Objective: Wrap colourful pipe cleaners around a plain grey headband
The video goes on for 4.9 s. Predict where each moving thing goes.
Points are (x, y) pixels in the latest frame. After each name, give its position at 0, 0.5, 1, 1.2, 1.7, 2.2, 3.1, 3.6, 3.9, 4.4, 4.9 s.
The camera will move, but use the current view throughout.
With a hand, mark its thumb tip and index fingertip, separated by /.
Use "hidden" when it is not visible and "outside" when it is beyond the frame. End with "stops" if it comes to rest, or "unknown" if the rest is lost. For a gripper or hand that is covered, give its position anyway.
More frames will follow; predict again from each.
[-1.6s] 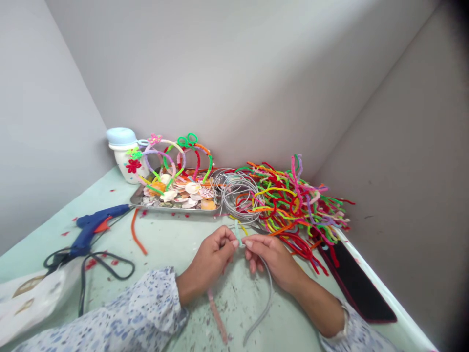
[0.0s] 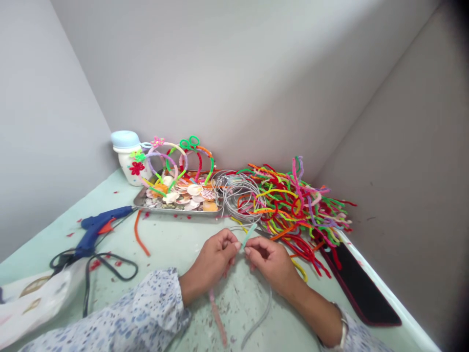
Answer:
grey headband partly wrapped in pink: (245, 250) (244, 250) (244, 247) (244, 247) (243, 247) (243, 246) (243, 248) (245, 251) (244, 249) (248, 242) (249, 240)
mint green pipe cleaner: (246, 241) (249, 248) (248, 254) (245, 260) (242, 262) (242, 262) (238, 265) (239, 264) (240, 260) (241, 253) (242, 252)
right hand: (246, 249)/(244, 250) (250, 251)/(243, 251) (251, 253)/(242, 249) (251, 253)/(241, 251) (250, 254)/(242, 253) (243, 247)/(244, 252) (247, 252)/(240, 254) (246, 255)/(242, 255) (246, 254)/(242, 255) (254, 234)/(247, 234) (243, 248)/(242, 243)

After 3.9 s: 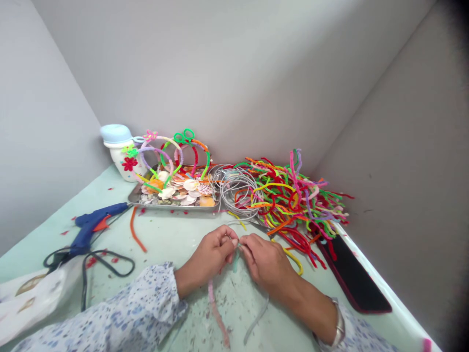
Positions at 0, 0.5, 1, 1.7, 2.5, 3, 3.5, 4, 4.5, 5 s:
grey headband partly wrapped in pink: (241, 243) (246, 236) (246, 235) (247, 240) (248, 242) (247, 237) (247, 240) (247, 238) stops
mint green pipe cleaner: (237, 254) (238, 247) (239, 246) (239, 243) (240, 242) (241, 236) (242, 236) (241, 232) (241, 226) (241, 226)
left hand: (240, 239)/(238, 244) (234, 231)/(233, 235) (235, 231)/(233, 236) (239, 236)/(236, 242) (239, 236)/(236, 242) (236, 233)/(234, 238) (238, 233)/(236, 247) (236, 232)/(235, 246) (237, 232)/(237, 237) (237, 231)/(239, 236)
right hand: (243, 248)/(239, 249) (251, 229)/(244, 229) (240, 243)/(239, 238) (246, 244)/(240, 241) (248, 244)/(242, 241) (250, 240)/(248, 246) (249, 243)/(246, 235) (250, 242)/(246, 239) stops

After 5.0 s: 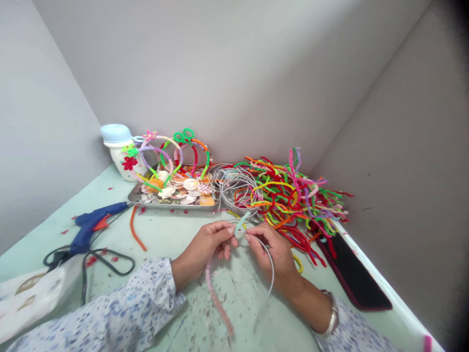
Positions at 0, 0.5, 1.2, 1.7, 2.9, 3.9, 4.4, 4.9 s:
mint green pipe cleaner: (240, 224) (243, 225) (243, 228) (244, 230) (240, 243) stops
left hand: (236, 230)/(239, 234) (237, 231)/(238, 236) (238, 235)/(238, 235) (239, 237)/(239, 236) (237, 232)/(236, 241) (237, 235)/(237, 244) (236, 239)/(236, 247) (236, 241)/(236, 245)
right hand: (250, 237)/(247, 235) (249, 236)/(248, 236) (250, 235)/(249, 240) (249, 235)/(248, 241) (247, 242)/(246, 246) stops

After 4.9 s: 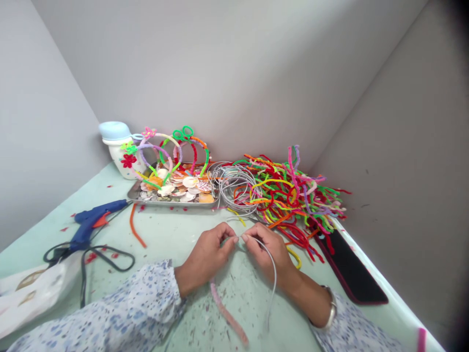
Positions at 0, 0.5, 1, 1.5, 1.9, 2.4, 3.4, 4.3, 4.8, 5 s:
mint green pipe cleaner: (240, 242) (237, 236) (237, 236) (238, 239) (238, 239) (238, 234) (238, 234) (238, 228) stops
left hand: (235, 238)/(235, 241) (234, 236)/(235, 233) (235, 237)/(236, 241) (237, 238)/(236, 243) (238, 239)/(236, 243) (234, 233)/(234, 235) (240, 236)/(236, 245) (236, 229)/(238, 238) (237, 230)/(239, 237) (237, 232)/(239, 232)
right hand: (246, 236)/(246, 242) (248, 232)/(248, 238) (243, 239)/(238, 236) (247, 239)/(238, 239) (247, 239)/(238, 238) (245, 236)/(246, 232) (248, 237)/(246, 237) stops

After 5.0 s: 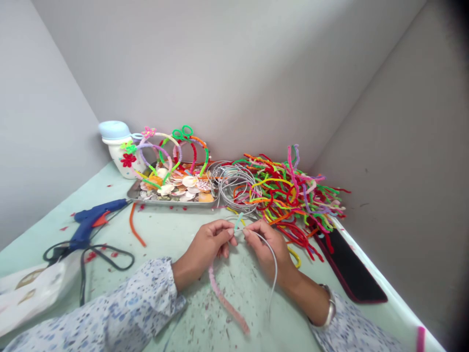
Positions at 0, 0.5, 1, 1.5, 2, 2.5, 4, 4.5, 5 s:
mint green pipe cleaner: (238, 226) (238, 228) (239, 230) (239, 234) (237, 237) (238, 239) stops
left hand: (236, 231)/(238, 231) (236, 232)/(236, 234) (237, 232)/(235, 231) (236, 235)/(236, 237) (234, 227)/(233, 240) (236, 230)/(234, 240) (234, 238)/(235, 243) stops

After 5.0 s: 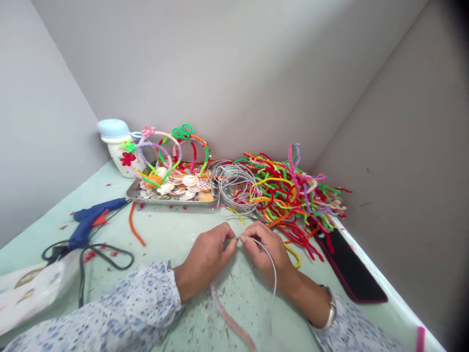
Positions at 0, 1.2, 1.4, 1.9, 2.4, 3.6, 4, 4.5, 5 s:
mint green pipe cleaner: (238, 242) (239, 237) (237, 236) (238, 231) (237, 234) (238, 231) stops
left hand: (234, 240)/(235, 243) (237, 233)/(235, 232) (237, 237)/(234, 235) (236, 233)/(234, 235) (237, 234)/(234, 239) (237, 232)/(234, 234) (238, 229)/(237, 240) (236, 232)/(237, 236) (237, 234)/(237, 233)
right hand: (244, 237)/(244, 243) (246, 235)/(246, 240) (245, 236)/(245, 239) (247, 232)/(246, 235) (245, 238)/(238, 235) (246, 233)/(245, 233) (248, 233)/(245, 233) (245, 234)/(243, 234) (245, 234)/(243, 237)

